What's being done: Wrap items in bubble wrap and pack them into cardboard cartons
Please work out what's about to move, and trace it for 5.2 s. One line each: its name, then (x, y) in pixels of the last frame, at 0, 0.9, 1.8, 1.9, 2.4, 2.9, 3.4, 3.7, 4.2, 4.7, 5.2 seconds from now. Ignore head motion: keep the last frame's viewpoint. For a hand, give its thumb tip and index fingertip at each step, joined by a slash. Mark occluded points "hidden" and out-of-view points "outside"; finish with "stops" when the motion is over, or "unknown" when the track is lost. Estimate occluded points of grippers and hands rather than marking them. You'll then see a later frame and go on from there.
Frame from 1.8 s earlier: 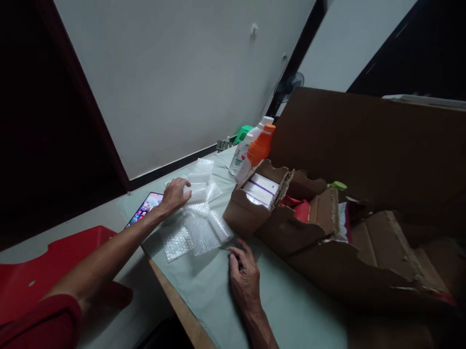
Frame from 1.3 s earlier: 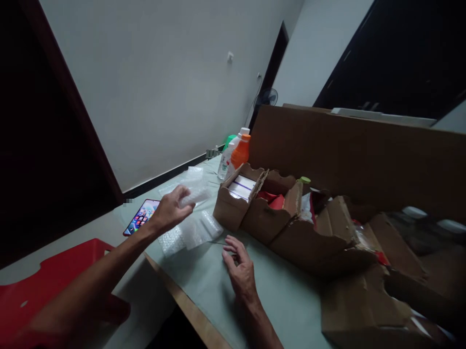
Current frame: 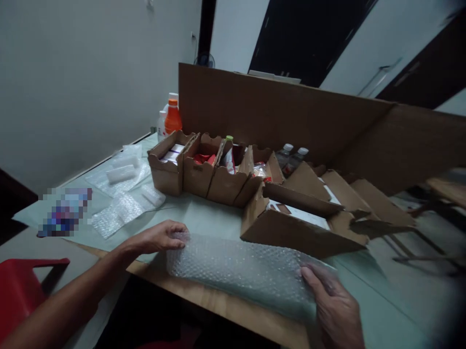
long bubble wrap strip: (240, 269) (240, 271) (244, 264) (236, 271) (242, 272) (240, 272) (230, 269) (233, 293) (220, 281) (220, 246) (218, 244)
left hand: (186, 247)/(185, 245) (190, 274)/(202, 249) (179, 240)/(185, 244) (175, 250)/(181, 256) (192, 276)/(212, 253) (204, 283)/(217, 262) (178, 252)/(174, 252) (192, 225)/(197, 222) (186, 263)/(209, 248) (202, 259)/(206, 250) (199, 261)/(204, 241)
right hand: (301, 264)/(298, 262) (286, 297)/(286, 276) (322, 319)/(309, 313) (306, 319)/(293, 313) (295, 303)/(278, 283) (308, 298)/(301, 288) (279, 295)/(275, 291) (269, 333)/(271, 297) (226, 335)/(231, 294) (241, 308)/(247, 281) (222, 280)/(213, 273)

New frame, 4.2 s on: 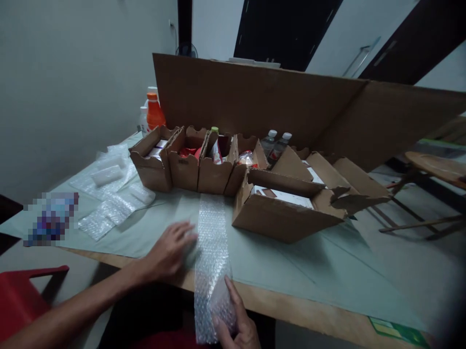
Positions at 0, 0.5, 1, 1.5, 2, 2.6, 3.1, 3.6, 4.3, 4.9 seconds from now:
long bubble wrap strip: (213, 267) (212, 234) (210, 231) (212, 240) (211, 242) (211, 251) (219, 252) (227, 272) (329, 193) (263, 187)
left hand: (180, 254)/(201, 237) (195, 249)/(199, 240) (192, 250)/(196, 231) (192, 252)/(197, 241) (192, 258)/(202, 245) (195, 262)/(202, 246) (195, 252)/(195, 242) (218, 279)/(227, 272) (254, 205)/(263, 197) (254, 203)/(265, 198)
right hand: (221, 314)/(225, 277) (233, 288)/(238, 263) (216, 265)/(207, 260) (218, 269)/(214, 257) (217, 266)/(212, 257) (220, 267)/(217, 254) (222, 254)/(221, 244) (231, 282)/(233, 248) (349, 192)/(352, 189) (272, 184)/(267, 170)

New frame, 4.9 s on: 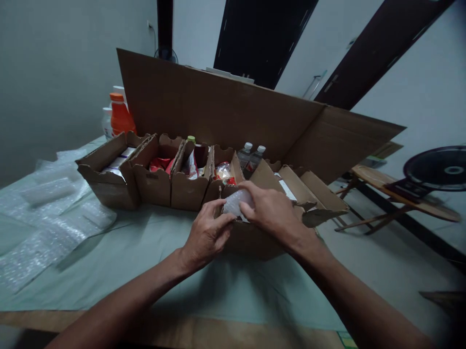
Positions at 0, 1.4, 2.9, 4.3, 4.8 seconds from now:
long bubble wrap strip: (236, 204) (227, 209) (217, 226) hidden hidden
cardboard carton with white box: (258, 236) (258, 231) (250, 234) (253, 216) (248, 195)
left hand: (226, 224)/(237, 219) (225, 237)/(220, 208) (224, 274)/(209, 234) (275, 298)/(269, 252) (256, 250)/(256, 224)
right hand: (245, 202)/(240, 186) (278, 253)/(278, 247) (273, 241)/(278, 232) (282, 230)/(262, 228) (273, 229)/(258, 227)

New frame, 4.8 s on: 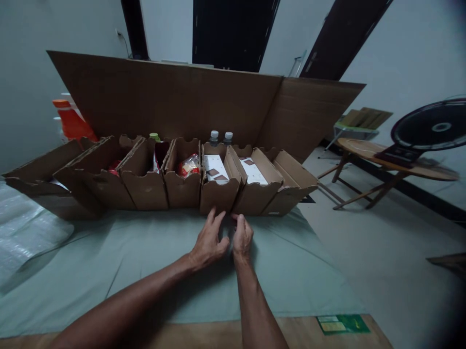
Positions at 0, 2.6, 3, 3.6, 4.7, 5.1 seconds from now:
long bubble wrap strip: (36, 236) (36, 236) (36, 236) (36, 232) (174, 277) (184, 281)
cardboard carton with white box: (220, 184) (218, 161) stops
left hand: (225, 239)/(225, 212) (149, 288)/(160, 250) (36, 274)/(48, 258) (63, 274)/(74, 258) (130, 291)/(145, 282) (121, 281)/(121, 266)

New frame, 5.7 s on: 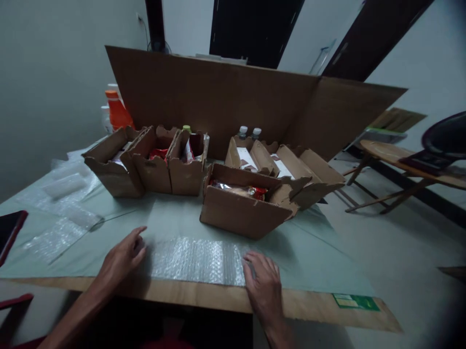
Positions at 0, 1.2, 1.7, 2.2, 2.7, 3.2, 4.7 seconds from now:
long bubble wrap strip: (195, 261) (197, 263) (184, 268) (177, 264) (179, 240) (171, 242) (175, 249)
left hand: (141, 246)/(143, 230) (144, 262)/(146, 261) (175, 200)/(183, 196) (136, 315)/(165, 284) (162, 260)/(169, 238) (158, 268)/(166, 258) (135, 190)/(136, 186)
right hand: (251, 265)/(246, 261) (245, 262)/(244, 261) (180, 324)/(191, 282) (182, 311)/(174, 303) (191, 287)/(179, 268) (188, 267)/(181, 257) (187, 265)/(183, 257)

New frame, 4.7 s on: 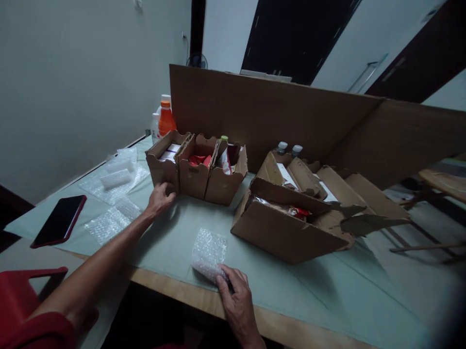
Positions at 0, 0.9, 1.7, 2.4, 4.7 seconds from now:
long bubble wrap strip: (208, 257) (212, 252) (228, 302) (346, 213) (352, 272)
cardboard carton with cracker packet: (286, 225) (286, 225) (286, 225) (292, 230) (314, 251)
left hand: (174, 192)/(174, 188) (202, 264)/(211, 254) (226, 300)/(230, 264) (252, 228)/(266, 228) (256, 263)/(239, 218)
right hand: (220, 277)/(216, 267) (217, 272)/(214, 258) (234, 301)/(230, 273) (361, 216)/(359, 210) (349, 286)/(346, 285)

